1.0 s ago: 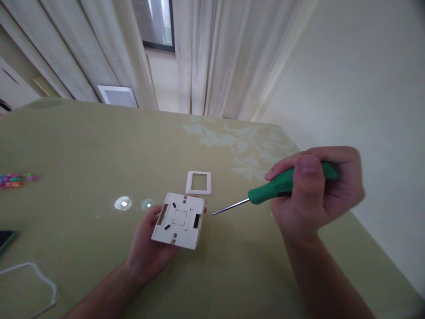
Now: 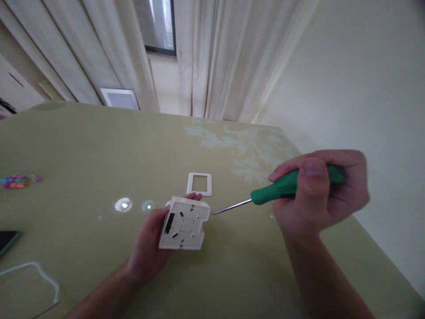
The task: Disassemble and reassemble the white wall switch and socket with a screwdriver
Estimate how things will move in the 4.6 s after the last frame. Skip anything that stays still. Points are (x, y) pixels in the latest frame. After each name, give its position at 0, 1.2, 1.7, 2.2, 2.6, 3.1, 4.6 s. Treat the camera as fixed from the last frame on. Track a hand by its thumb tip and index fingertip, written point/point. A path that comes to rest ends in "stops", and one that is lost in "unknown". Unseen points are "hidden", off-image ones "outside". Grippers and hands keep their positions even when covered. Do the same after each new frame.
green-handled screwdriver: (275, 191) (281, 192) (286, 193) (286, 194) (286, 194) (286, 194) (291, 195)
white wall socket with back box: (184, 224) (215, 245) (210, 237) (214, 252) (202, 252) (197, 240) (195, 249)
left hand: (174, 203)/(194, 197) (205, 252)/(221, 231) (210, 259)/(221, 227) (215, 278)/(223, 238) (199, 242)/(209, 234) (193, 229)/(198, 220) (199, 230)/(209, 230)
right hand: (308, 155)/(301, 167) (322, 155)/(311, 168) (329, 154)/(319, 168) (331, 155)/(320, 167) (329, 154)/(319, 169) (333, 156)/(319, 168) (342, 150)/(324, 170)

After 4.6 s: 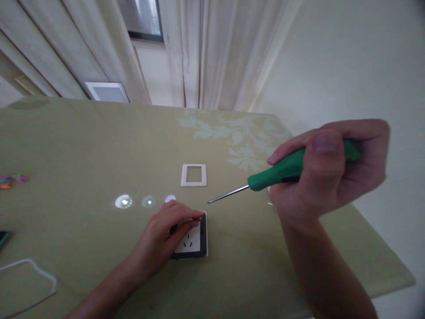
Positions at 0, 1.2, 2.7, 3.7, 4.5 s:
green-handled screwdriver: (277, 175) (285, 181) (288, 183) (301, 185) (296, 183)
white wall socket with back box: (190, 236) (190, 234) (191, 234) (190, 233) (171, 214)
left hand: (193, 218)/(203, 218) (199, 230)/(203, 234) (202, 225)/(200, 231) (191, 247)/(207, 210) (159, 192)/(186, 189)
right hand: (326, 122)/(309, 146) (341, 129)/(321, 148) (340, 132)/(327, 151) (360, 130)/(353, 155) (363, 132)/(338, 155)

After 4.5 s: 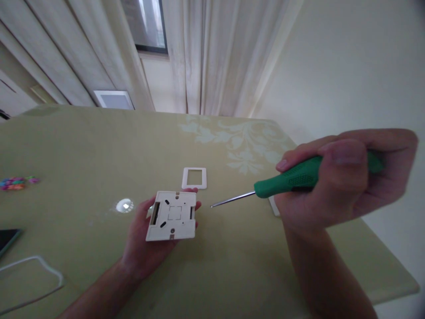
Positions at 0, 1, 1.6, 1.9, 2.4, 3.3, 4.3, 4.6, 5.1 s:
green-handled screwdriver: (287, 181) (287, 182) (284, 182) (286, 181) (285, 183) (260, 204) (253, 205) stops
white wall socket with back box: (172, 215) (176, 218) (175, 217) (200, 251) stops
left hand: (161, 193)/(187, 191) (164, 194)/(189, 190) (165, 193)/(193, 195) (206, 273)/(221, 228) (183, 205)/(195, 193) (176, 203)/(178, 205) (203, 243)/(211, 245) (198, 239)/(213, 243) (205, 245)/(214, 252)
right hand: (340, 135)/(321, 155) (338, 133)/(320, 153) (335, 136)/(315, 156) (339, 136)/(319, 154) (334, 136)/(317, 157) (281, 174)/(278, 181) (261, 175)/(262, 183) stops

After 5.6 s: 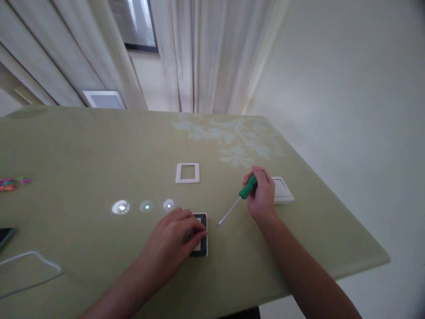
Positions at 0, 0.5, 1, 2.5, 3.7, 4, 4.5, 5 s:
green-handled screwdriver: (243, 194) (242, 192) (243, 191) (241, 195) (243, 197) (242, 197) (241, 198) (233, 198)
white wall socket with back box: (191, 236) (191, 236) (191, 236) (191, 236) (191, 236) (191, 236) (190, 231) (180, 224)
left hand: (200, 231)/(203, 235) (205, 233)/(200, 236) (204, 226)/(201, 230) (191, 223)/(200, 224) (202, 228)/(199, 232) (201, 225)/(201, 229) (199, 220)/(202, 209) (192, 212)/(191, 203)
right hand: (252, 166)/(253, 173) (253, 165)/(253, 172) (256, 165)/(254, 172) (252, 167)/(252, 175) (254, 167)/(254, 174) (254, 168)/(253, 174) (253, 168)/(252, 175) (244, 165)/(243, 173)

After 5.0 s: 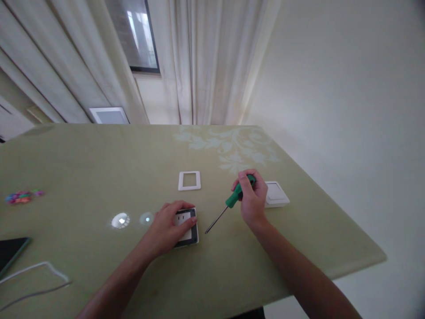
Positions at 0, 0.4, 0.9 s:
green-handled screwdriver: (231, 201) (200, 185) (195, 191)
left hand: (194, 217)/(193, 209) (189, 208)/(191, 208) (189, 209)/(191, 210)
right hand: (239, 170)/(239, 177) (194, 161)/(202, 165) (185, 172)/(192, 175)

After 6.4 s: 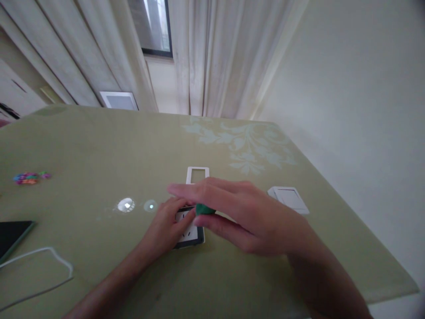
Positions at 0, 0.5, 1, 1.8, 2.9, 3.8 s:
green-handled screwdriver: (204, 210) (204, 223) (201, 211) (198, 208) (209, 199) (204, 200)
right hand: (198, 216)/(177, 186) (194, 223)/(192, 202) (196, 223)/(171, 195) (187, 217)/(190, 196) (192, 189)/(199, 177) (197, 210)/(193, 188)

